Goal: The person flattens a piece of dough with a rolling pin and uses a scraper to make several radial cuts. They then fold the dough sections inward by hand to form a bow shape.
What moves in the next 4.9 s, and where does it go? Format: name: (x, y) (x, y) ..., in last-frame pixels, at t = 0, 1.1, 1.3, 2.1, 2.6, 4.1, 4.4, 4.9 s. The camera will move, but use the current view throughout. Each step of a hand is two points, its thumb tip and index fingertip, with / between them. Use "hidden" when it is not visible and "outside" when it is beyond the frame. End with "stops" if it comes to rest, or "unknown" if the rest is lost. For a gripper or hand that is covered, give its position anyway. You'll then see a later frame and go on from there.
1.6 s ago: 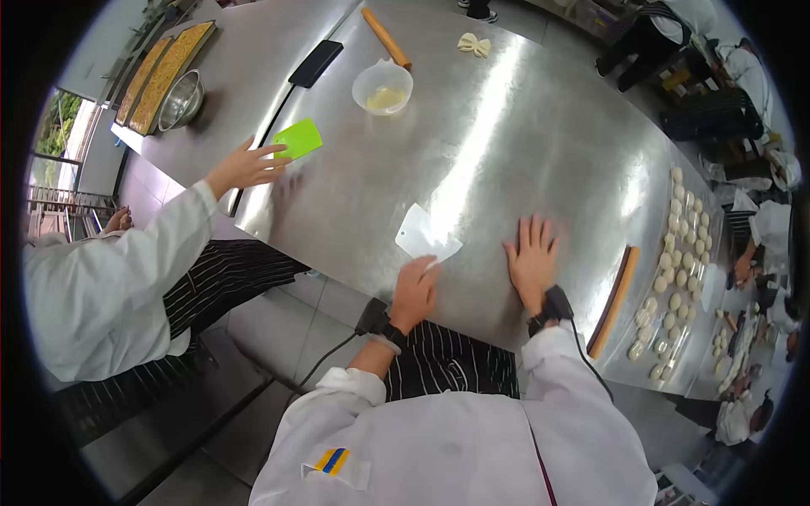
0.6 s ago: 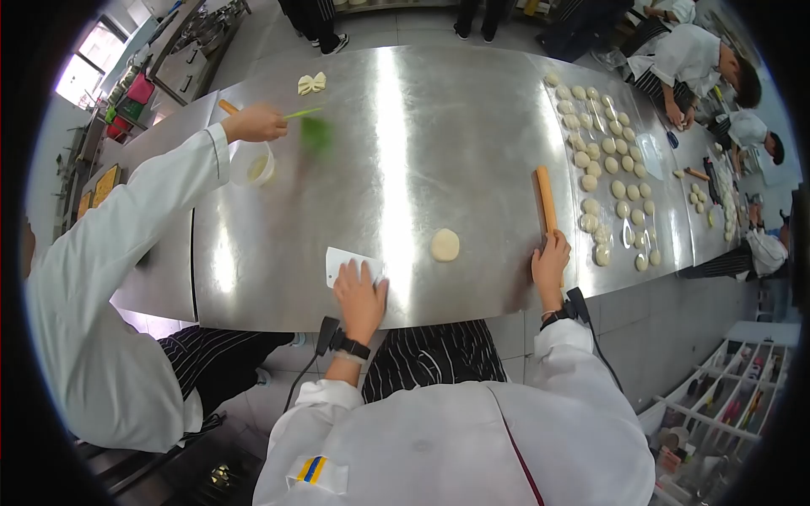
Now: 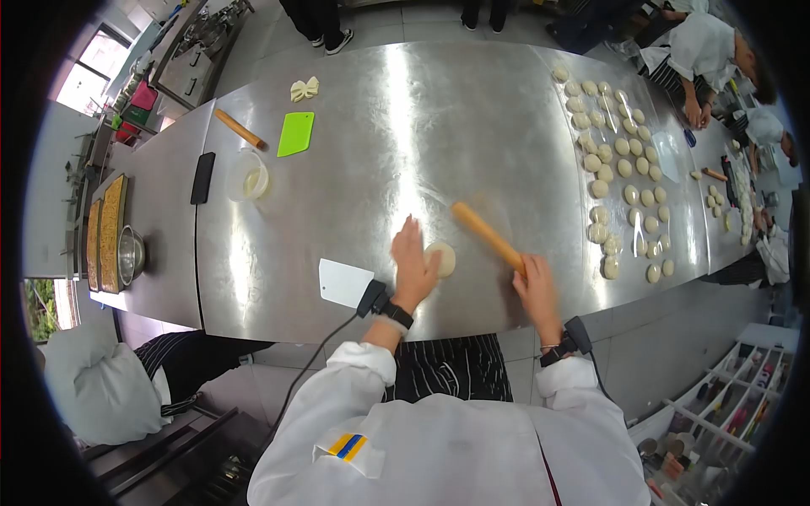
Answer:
long wooden rolling pin: (491, 239) (446, 257) (444, 282) (570, 289) (525, 256) (500, 279) (509, 282) (591, 271)
piece of dough: (442, 259) (439, 251) (439, 255) (467, 275) (482, 261) (482, 261) (482, 261) (489, 262)
left hand: (439, 253)/(415, 220) (429, 286)/(416, 252) (424, 306)/(415, 276) (470, 268)/(467, 263) (440, 270)/(430, 254) (450, 318)/(452, 292) (462, 279)/(467, 254) (499, 277)/(484, 237)
right hand: (518, 273)/(523, 255) (468, 271)/(471, 241) (478, 299)/(478, 278) (553, 338)/(557, 333) (541, 294)/(547, 278) (519, 302)/(520, 279) (536, 318)/(540, 303) (569, 324)/(572, 317)

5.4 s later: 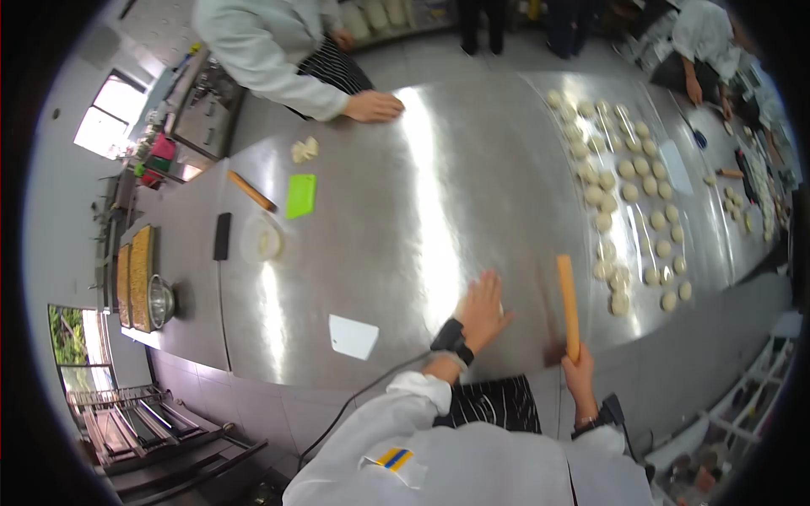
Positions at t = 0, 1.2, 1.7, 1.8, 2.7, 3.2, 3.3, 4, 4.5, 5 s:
white plastic dough scraper: (352, 336) (352, 336) (352, 336) (352, 336) (352, 336) (354, 333) (353, 333) (382, 344) (375, 362) (438, 366)
long wooden rolling pin: (570, 309) (566, 307) (557, 295) (558, 288) (539, 273) stops
left hand: (511, 312)/(497, 278) (461, 294)/(435, 267) (497, 334)/(484, 297) (492, 339)/(482, 303) (480, 358)/(479, 326) (365, 343)/(340, 329) (359, 337)/(331, 326) (375, 335)/(353, 327) (362, 356)/(360, 351) (421, 351)/(417, 342)
right hand: (566, 358)/(569, 349) (558, 355)/(563, 345) (555, 343)/(561, 333) (554, 335)/(561, 325) (484, 344)/(488, 310) (447, 317)/(454, 284) (439, 324)/(441, 292) (445, 275)/(451, 244) (436, 322)/(435, 290) (458, 351)/(456, 322)

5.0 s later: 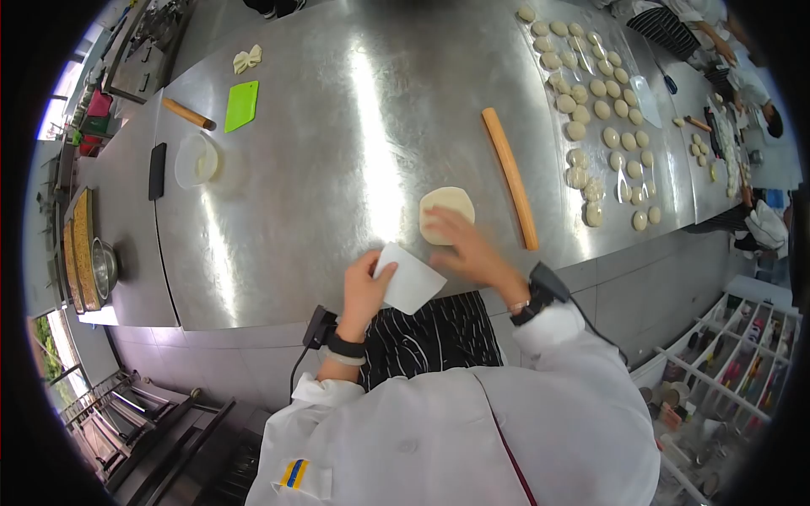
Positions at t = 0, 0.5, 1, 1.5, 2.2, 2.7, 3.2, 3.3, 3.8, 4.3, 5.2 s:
white plastic dough scraper: (409, 278) (448, 286) (463, 252) (458, 253) (457, 275) (462, 249) (499, 272) (502, 243) (450, 164) (450, 176) (428, 188)
left hand: (387, 263)/(381, 252) (441, 254)/(444, 253) (412, 254)/(412, 232) (403, 267)/(406, 246) (404, 267)/(407, 245) (404, 267)/(406, 247) (403, 266)/(406, 246) (403, 267)/(404, 245) (403, 261)/(402, 240) (397, 263)/(396, 242) (386, 270)/(384, 248)
right hand: (432, 258)/(427, 224) (441, 306)/(439, 282) (465, 261)/(477, 250) (460, 260)/(471, 250) (461, 286)/(471, 273) (468, 261)/(477, 248) (501, 285)/(515, 270) (504, 246)/(518, 231) (456, 167)/(465, 153) (471, 159)/(463, 165) (445, 181)/(443, 179)

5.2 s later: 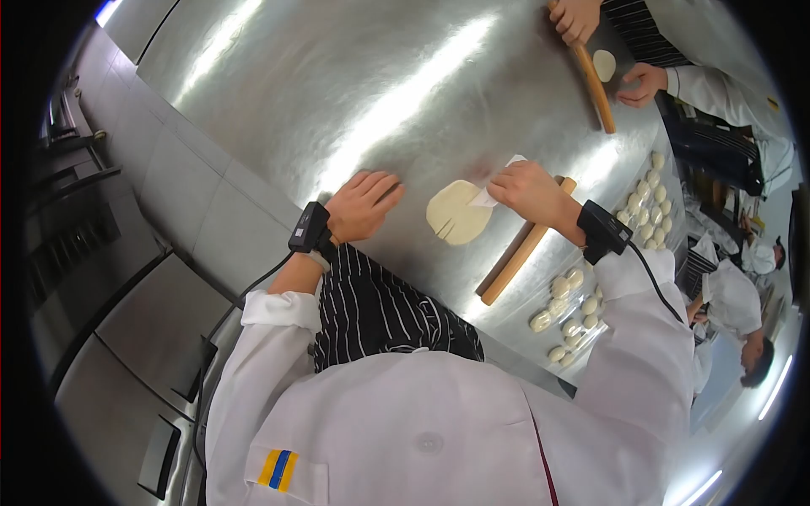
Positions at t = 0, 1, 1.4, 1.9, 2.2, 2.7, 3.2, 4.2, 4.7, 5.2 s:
white plastic dough scraper: (491, 188) (501, 232) (497, 234) (486, 241) (482, 240) (481, 239) (477, 237) (493, 225) (490, 220) (487, 220)
right hand: (504, 196)/(506, 195) (504, 240)/(514, 244) (502, 244)/(509, 248) (489, 256)/(498, 257) (486, 253)/(493, 256) (485, 253)/(493, 256) (482, 250)/(487, 250) (515, 235)/(511, 232) (513, 229)/(511, 227) (508, 228)/(506, 226)

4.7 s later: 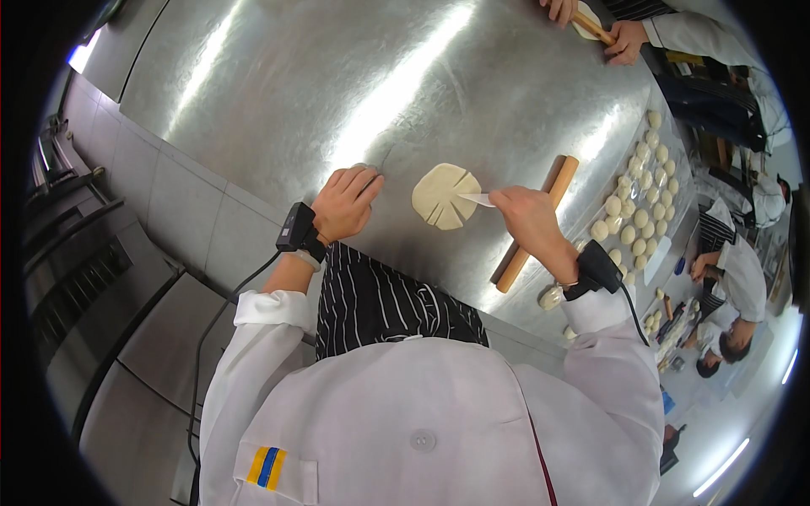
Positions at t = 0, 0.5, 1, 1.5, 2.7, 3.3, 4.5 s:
white plastic dough scraper: (478, 199) (475, 199) (476, 197) (537, 172) hidden (435, 158) (435, 194)
left hand: (363, 198)/(382, 176) (362, 198)/(382, 176) (363, 198)/(383, 176) (365, 199)/(384, 178) (440, 181)/(439, 183) (443, 179)/(443, 182) (437, 201)/(432, 195)
right hand: (504, 205)/(501, 203) (499, 205)/(496, 203) (497, 203)/(495, 201) (550, 182)/(548, 178) (464, 305)/(465, 295) (465, 299)/(466, 290) (464, 310)/(466, 301)

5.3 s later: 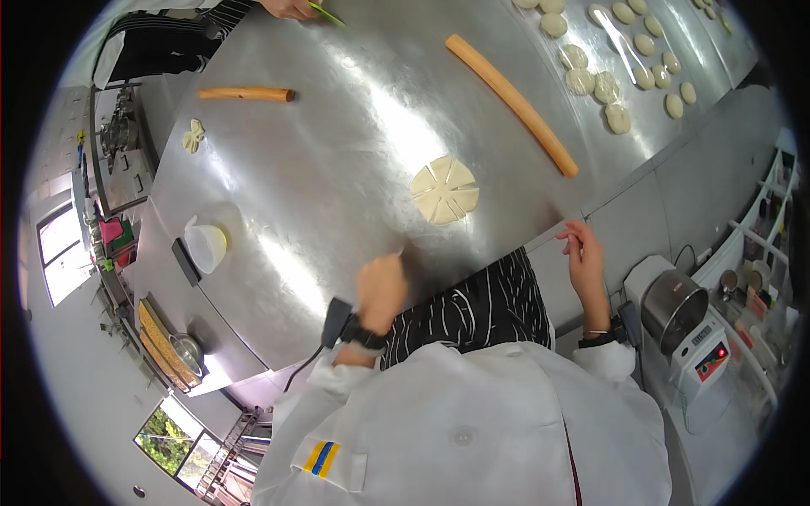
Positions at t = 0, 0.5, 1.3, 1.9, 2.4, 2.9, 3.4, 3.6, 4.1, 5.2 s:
white plastic dough scraper: (400, 254) (341, 283) stops
left hand: (392, 271)/(391, 267) (396, 254)/(375, 224) (438, 193)/(436, 191) (436, 205)/(432, 199) (433, 205)/(427, 196) (437, 206)/(430, 195) (439, 206)/(431, 194) (440, 206)/(431, 194) (445, 205)/(436, 194) (448, 180)/(446, 176)
right hand: (570, 235)/(566, 223) (483, 176)/(485, 171) (448, 207)/(436, 189) (432, 172)/(431, 162) (447, 174)/(454, 161) (471, 199)/(479, 186) (464, 187)/(471, 177) (466, 185)/(473, 174) (464, 184)/(473, 175) (457, 192)/(456, 167)

